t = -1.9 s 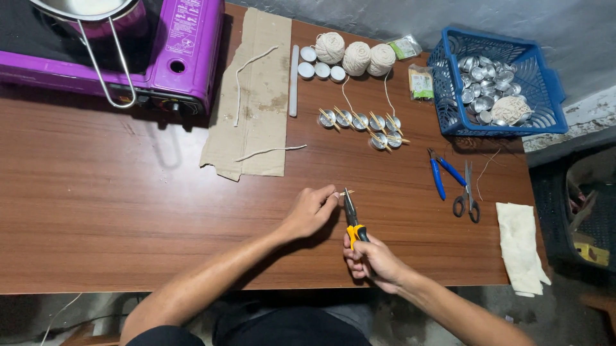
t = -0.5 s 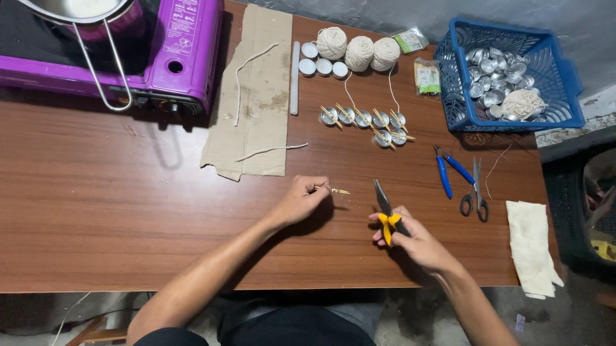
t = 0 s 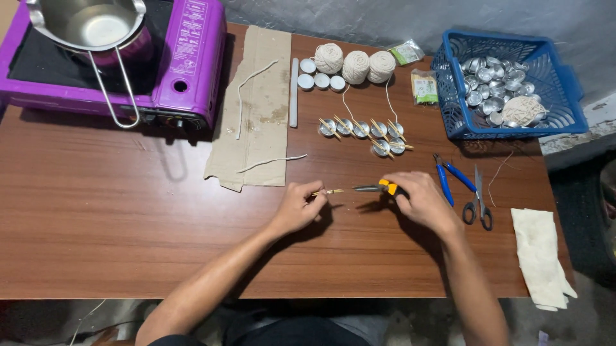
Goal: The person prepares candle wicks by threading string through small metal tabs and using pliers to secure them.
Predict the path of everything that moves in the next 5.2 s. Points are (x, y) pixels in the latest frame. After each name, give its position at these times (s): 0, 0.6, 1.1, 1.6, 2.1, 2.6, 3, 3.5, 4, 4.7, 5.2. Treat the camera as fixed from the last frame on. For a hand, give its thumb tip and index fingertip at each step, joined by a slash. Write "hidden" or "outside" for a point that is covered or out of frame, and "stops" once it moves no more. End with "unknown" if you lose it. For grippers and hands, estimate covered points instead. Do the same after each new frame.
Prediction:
yellow and black needle-nose pliers: (387, 187) (376, 179) (378, 179) (373, 182) (371, 184) stops
right hand: (397, 194)/(382, 182) (380, 175)/(375, 165) (387, 184)/(378, 163) (381, 187)/(370, 163) (379, 186)/(368, 167) (379, 184)/(368, 173) (379, 185)/(371, 178) (378, 189)/(367, 171) (377, 189)/(368, 175) (377, 182)/(367, 173) (378, 189)/(368, 174)

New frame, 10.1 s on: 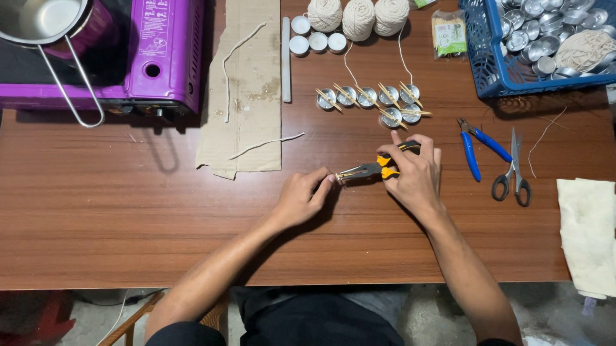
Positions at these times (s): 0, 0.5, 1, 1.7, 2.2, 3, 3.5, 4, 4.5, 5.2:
yellow and black needle-nose pliers: (385, 166) (385, 166) (385, 167) (384, 168) (384, 169) (384, 167) (385, 167) (386, 169) (401, 162) (386, 212)
right hand: (394, 170)/(380, 156) (394, 172)/(380, 156) (394, 171)/(380, 156) (394, 172)/(380, 157) (394, 171)/(383, 159) (393, 170)/(379, 154) (394, 171)/(381, 155) (395, 171)/(383, 158) (407, 171)/(396, 146) (389, 238)/(367, 211)

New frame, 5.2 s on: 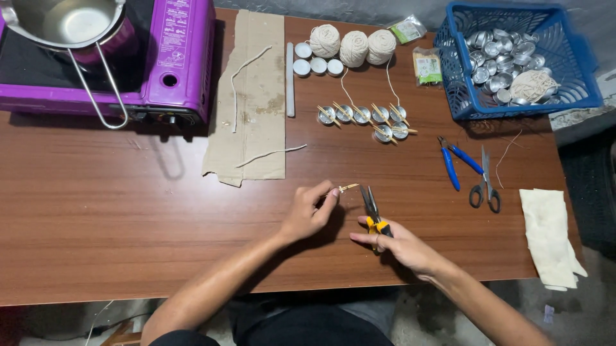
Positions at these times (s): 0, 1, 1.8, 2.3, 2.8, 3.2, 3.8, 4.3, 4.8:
toothpick holder with wick and metal tab: (342, 188) (347, 189) (348, 194) (355, 196) stops
left hand: (337, 193)/(332, 204) (343, 193)/(338, 204) (347, 196)/(345, 205) (352, 197)/(348, 209) stops
right hand: (378, 246)/(356, 222) (367, 243)/(352, 232) (363, 237)/(353, 235) (362, 245)/(360, 247) (369, 248)/(354, 239) (368, 250)/(355, 244) (363, 247)/(356, 247) (367, 245)/(354, 242) (369, 246)/(355, 240)

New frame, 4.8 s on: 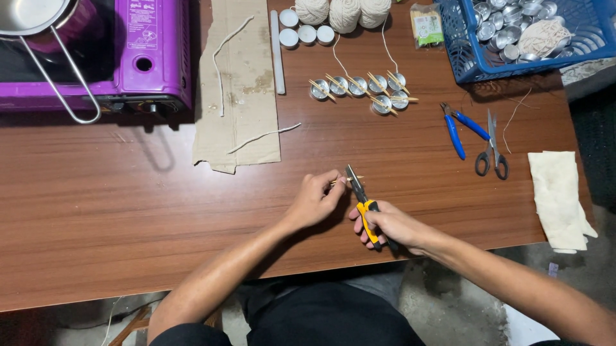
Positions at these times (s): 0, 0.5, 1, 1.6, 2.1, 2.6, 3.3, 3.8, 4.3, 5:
yellow and black needle-nose pliers: (365, 205) (364, 203) (364, 206) (367, 205) (402, 170) (399, 162) (392, 161) stops
toothpick holder with wick and metal tab: (346, 180) (345, 181) (344, 181) (345, 181) (339, 174) (342, 176) (338, 180) (335, 178) (334, 181) (339, 161)
left hand: (346, 181)/(341, 192) (344, 180)/(340, 193) (343, 179)/(339, 194) (344, 180)/(340, 194) (335, 173)/(339, 189) (338, 177)/(336, 191) (335, 180)/(334, 191) (332, 175)/(332, 193) (333, 178)/(333, 195) (330, 176)/(330, 170)
right hand: (366, 226)/(352, 220) (367, 224)/(351, 219) (369, 226)/(353, 218) (372, 226)/(356, 217) (400, 184)/(398, 158) (396, 179)/(393, 149) (342, 181)/(340, 178) (339, 181)/(338, 178) (340, 184)/(335, 182) (346, 164)/(342, 158)

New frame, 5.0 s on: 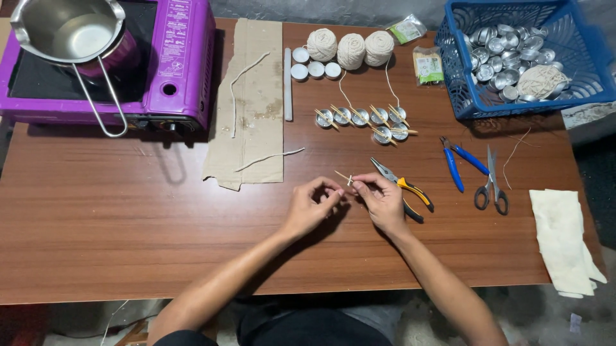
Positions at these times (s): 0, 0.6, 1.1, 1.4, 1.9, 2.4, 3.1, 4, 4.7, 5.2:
toothpick holder with wick and metal tab: (349, 180) (343, 184) (342, 187) (344, 189) (341, 193) (346, 193) (345, 198) stops
left hand: (340, 193)/(341, 188) (343, 192)/(342, 187) (341, 192)/(339, 191) (341, 194)/(341, 191) (338, 189)/(342, 185) (340, 199)/(345, 190) (337, 203)/(343, 202) (337, 206)/(341, 208) (339, 203)/(338, 211) (337, 203)/(344, 204)
right hand: (356, 183)/(352, 177) (348, 186)/(345, 180) (348, 188)/(344, 183) (349, 188)/(345, 186) (347, 194)/(343, 192) (356, 195)/(351, 195) (356, 203)/(349, 200) (350, 199)/(348, 198) (352, 198)/(352, 191) (393, 203)/(402, 198)

